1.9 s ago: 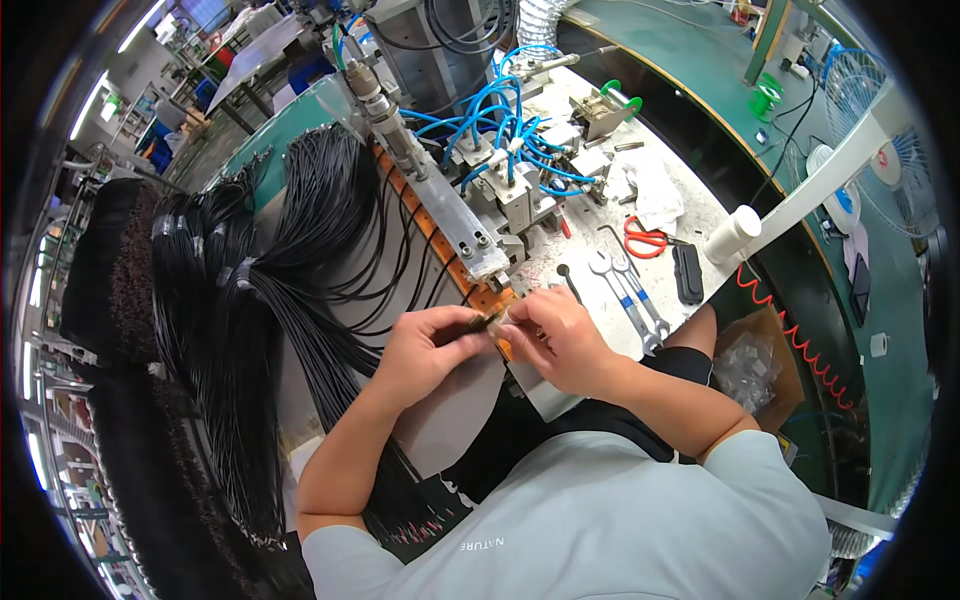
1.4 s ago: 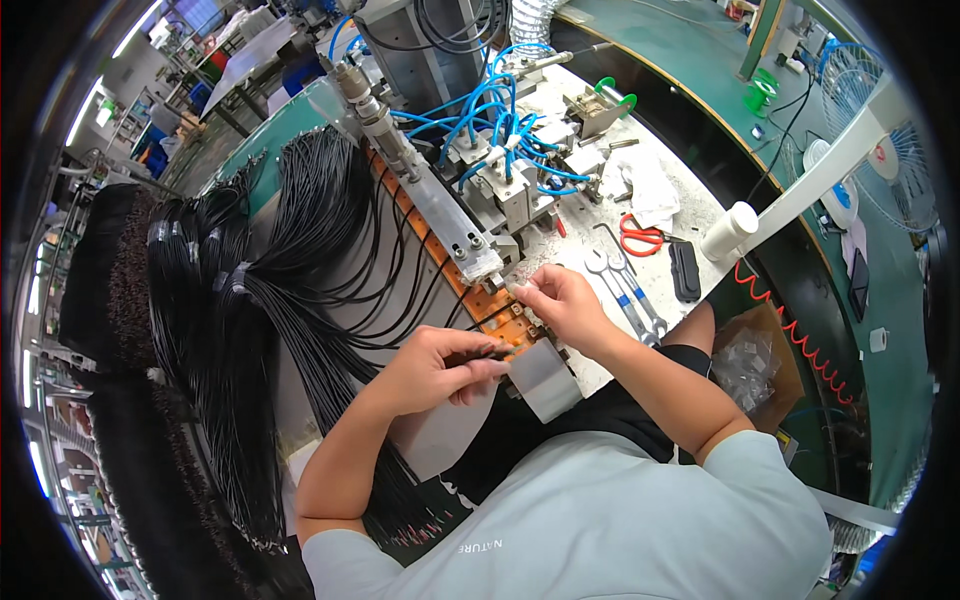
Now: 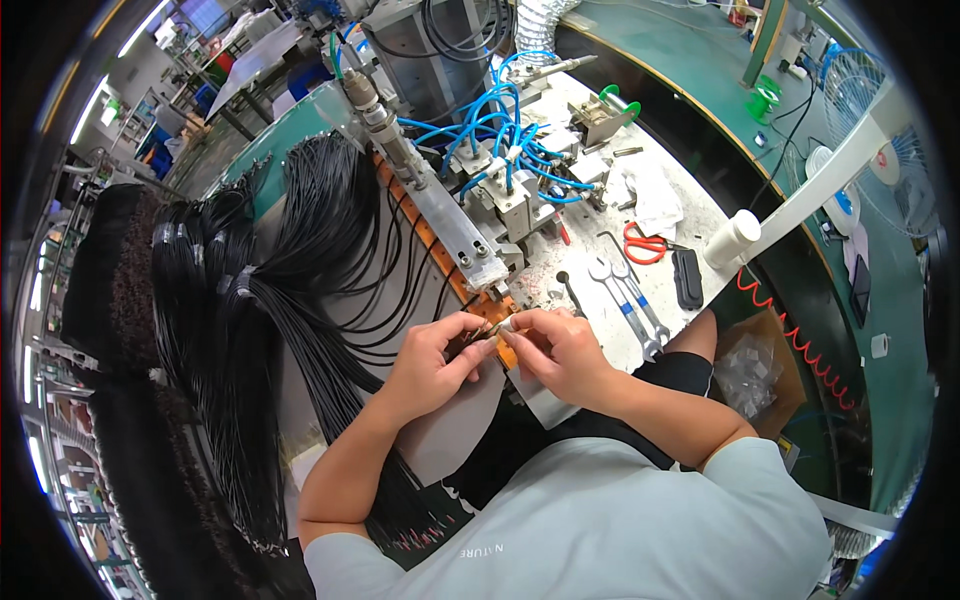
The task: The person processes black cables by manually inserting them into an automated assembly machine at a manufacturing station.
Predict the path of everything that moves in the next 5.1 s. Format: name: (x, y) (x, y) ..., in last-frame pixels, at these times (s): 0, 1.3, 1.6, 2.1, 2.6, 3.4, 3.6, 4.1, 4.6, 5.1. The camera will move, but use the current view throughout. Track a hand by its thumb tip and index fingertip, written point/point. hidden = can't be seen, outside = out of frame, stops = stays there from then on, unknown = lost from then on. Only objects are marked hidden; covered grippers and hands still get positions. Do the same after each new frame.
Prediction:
bunch of black cables: (458, 343) (467, 355) (464, 354) (456, 346) (457, 344) (448, 340) (467, 362) (459, 350) stops
left hand: (487, 345)/(489, 331) (488, 352)/(489, 336) (475, 349)/(478, 335) (486, 341)/(491, 327) (487, 342)/(490, 331) (481, 332)/(481, 310) (496, 368)/(501, 359) (484, 344)/(486, 327) (488, 342)/(494, 330) (491, 348)/(498, 339)
right hand: (508, 340)/(507, 333) (520, 296)/(533, 305) (520, 295)/(533, 308) (538, 315)/(549, 317) (512, 342)/(512, 334) (520, 296)/(532, 294) (528, 294)/(535, 304) (529, 290)/(536, 302) (516, 341)/(516, 331) (508, 349)/(515, 339)

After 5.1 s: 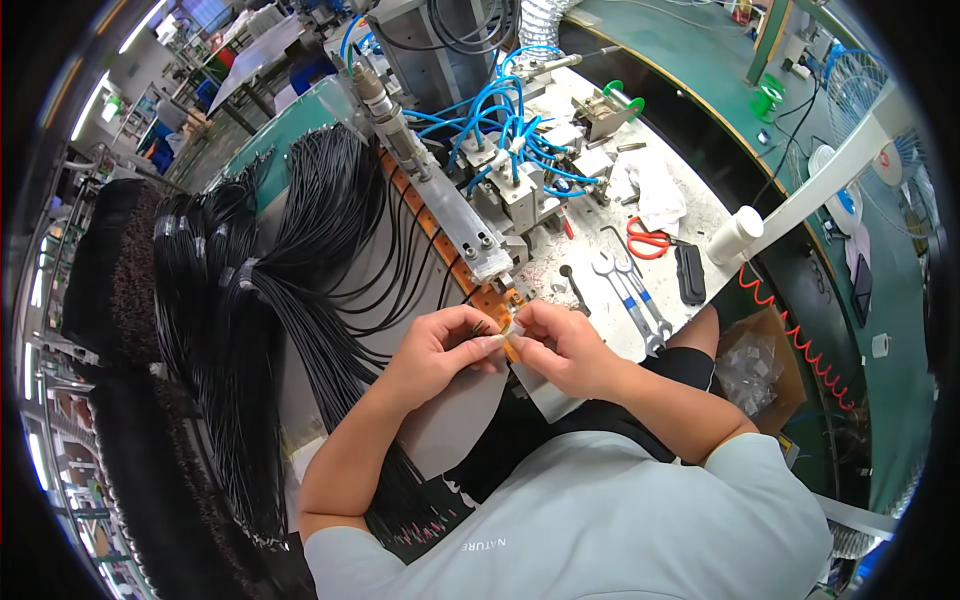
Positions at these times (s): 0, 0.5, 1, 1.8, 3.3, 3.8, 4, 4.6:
left hand: (496, 341)/(502, 332) (490, 339)/(494, 323) (481, 339)/(483, 323) (483, 343)/(489, 329) stops
right hand: (512, 343)/(519, 333) (534, 288)/(543, 294) (527, 289)/(537, 301) (535, 286)/(541, 295) (519, 331)/(517, 323) stops

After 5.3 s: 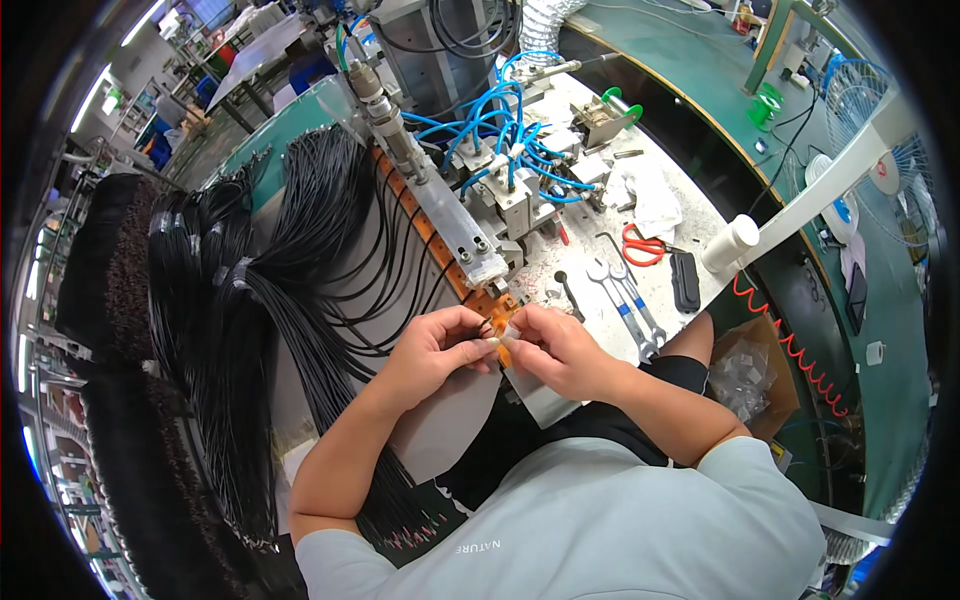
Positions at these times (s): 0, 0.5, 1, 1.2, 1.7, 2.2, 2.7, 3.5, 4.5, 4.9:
bunch of black cables: (458, 336) (457, 358) (463, 340) (457, 343) stops
left hand: (491, 346)/(494, 336) (482, 350)/(487, 335) (470, 343)/(471, 328) (472, 340)/(476, 327) (487, 341)/(487, 325) (483, 341)/(488, 328) (484, 346)/(492, 334) (472, 342)/(480, 327) (486, 340)/(488, 322) (486, 345)/(490, 330)
right hand: (509, 345)/(515, 341) (528, 293)/(537, 300) (522, 293)/(529, 303) (522, 293)/(529, 303) (528, 332)/(532, 332) (509, 340)/(512, 331) (510, 340)/(515, 331) (519, 293)/(527, 304) (511, 340)/(511, 331) (508, 344)/(510, 335)

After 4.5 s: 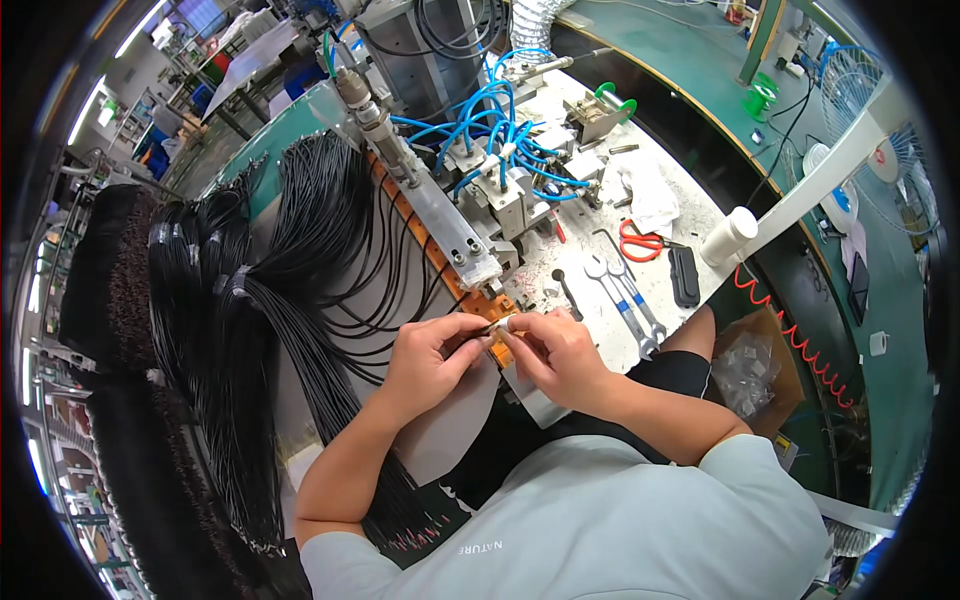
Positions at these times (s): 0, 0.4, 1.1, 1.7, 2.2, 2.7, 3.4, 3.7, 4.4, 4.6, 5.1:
left hand: (484, 341)/(486, 323) (484, 346)/(488, 331) (481, 346)/(486, 324) (471, 342)/(479, 325) (487, 338)/(495, 327) (485, 340)/(490, 331) (483, 342)/(486, 330) (469, 341)/(475, 327) (291, 296)/(274, 284) (286, 318)/(271, 312) (301, 346)/(294, 329)
right hand: (509, 341)/(509, 332) (507, 344)/(508, 336) (518, 301)/(529, 304) (519, 291)/(526, 303) (517, 332)/(520, 321) (510, 339)/(509, 332) (511, 305)/(523, 303) (518, 294)/(527, 303) (528, 343)/(535, 339) (494, 412)/(494, 407) (502, 408)/(499, 406)

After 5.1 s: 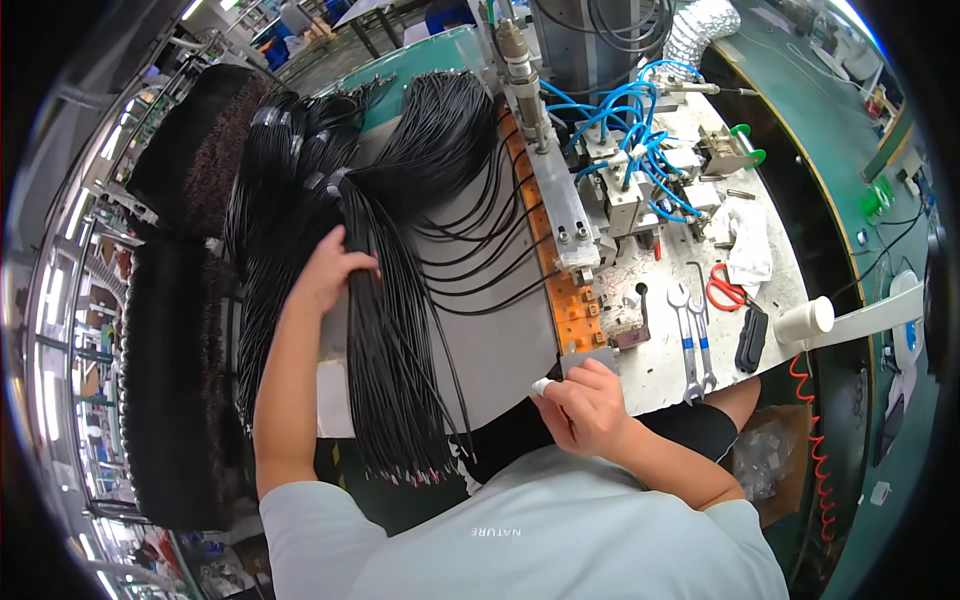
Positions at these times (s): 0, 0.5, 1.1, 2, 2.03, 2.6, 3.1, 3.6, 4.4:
bunch of black cables: (367, 322) (358, 353) (389, 358) (545, 297) (543, 292) (538, 295) (535, 297) (532, 292) (532, 312)
left hand: (376, 261)/(375, 244) (376, 341)/(371, 310) (410, 383)/(429, 377) (565, 337)/(574, 328) (567, 329)/(575, 321) (565, 316)/(569, 304) (562, 324)/(564, 313) (556, 318)/(562, 311) (541, 320)/(541, 303)
right hand: (545, 390)/(545, 387) (549, 393)/(553, 397) (564, 402)/(566, 399) (620, 309)/(622, 309) (614, 316)/(619, 314) (582, 322)/(589, 311) (577, 321)/(583, 318) (573, 319)/(582, 315) (599, 291)/(605, 305)

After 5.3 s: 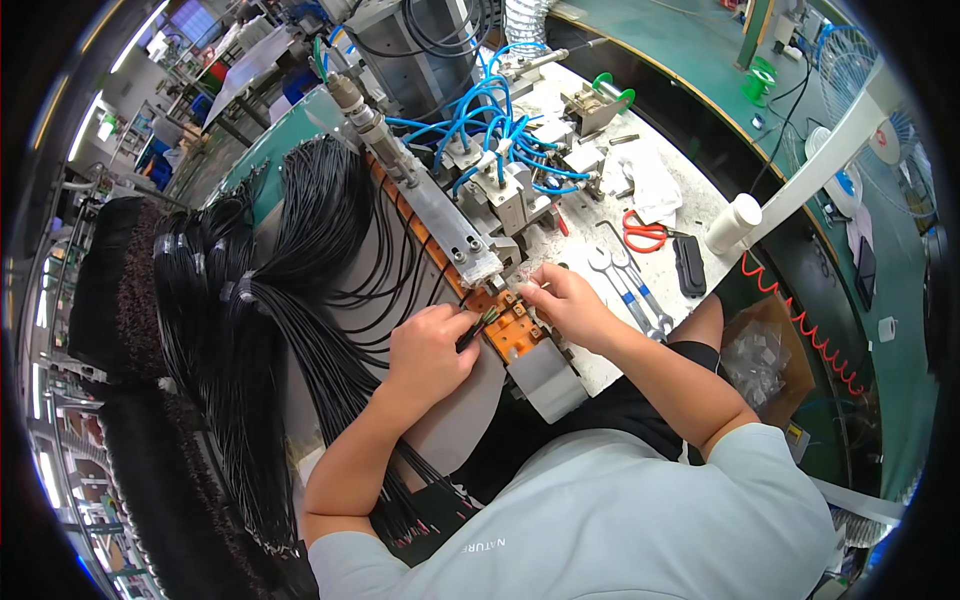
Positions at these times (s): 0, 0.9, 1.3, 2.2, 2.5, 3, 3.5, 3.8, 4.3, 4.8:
left hand: (473, 340)/(472, 319) (492, 336)/(491, 326) (493, 343)/(491, 336) (492, 346)/(490, 341) (485, 335)/(485, 323) (491, 347)/(490, 325) (484, 333)/(485, 324) (488, 334)/(489, 324) (488, 336)/(489, 327) (484, 344)/(482, 327)
right hand: (519, 289)/(529, 295) (513, 335)/(514, 326) (509, 337)/(509, 335) (508, 341)/(512, 338) (510, 311)/(519, 308) (520, 288)/(531, 300) (531, 322)/(536, 320) (509, 330)/(511, 319) (505, 330)/(508, 330) (522, 290)/(532, 295)

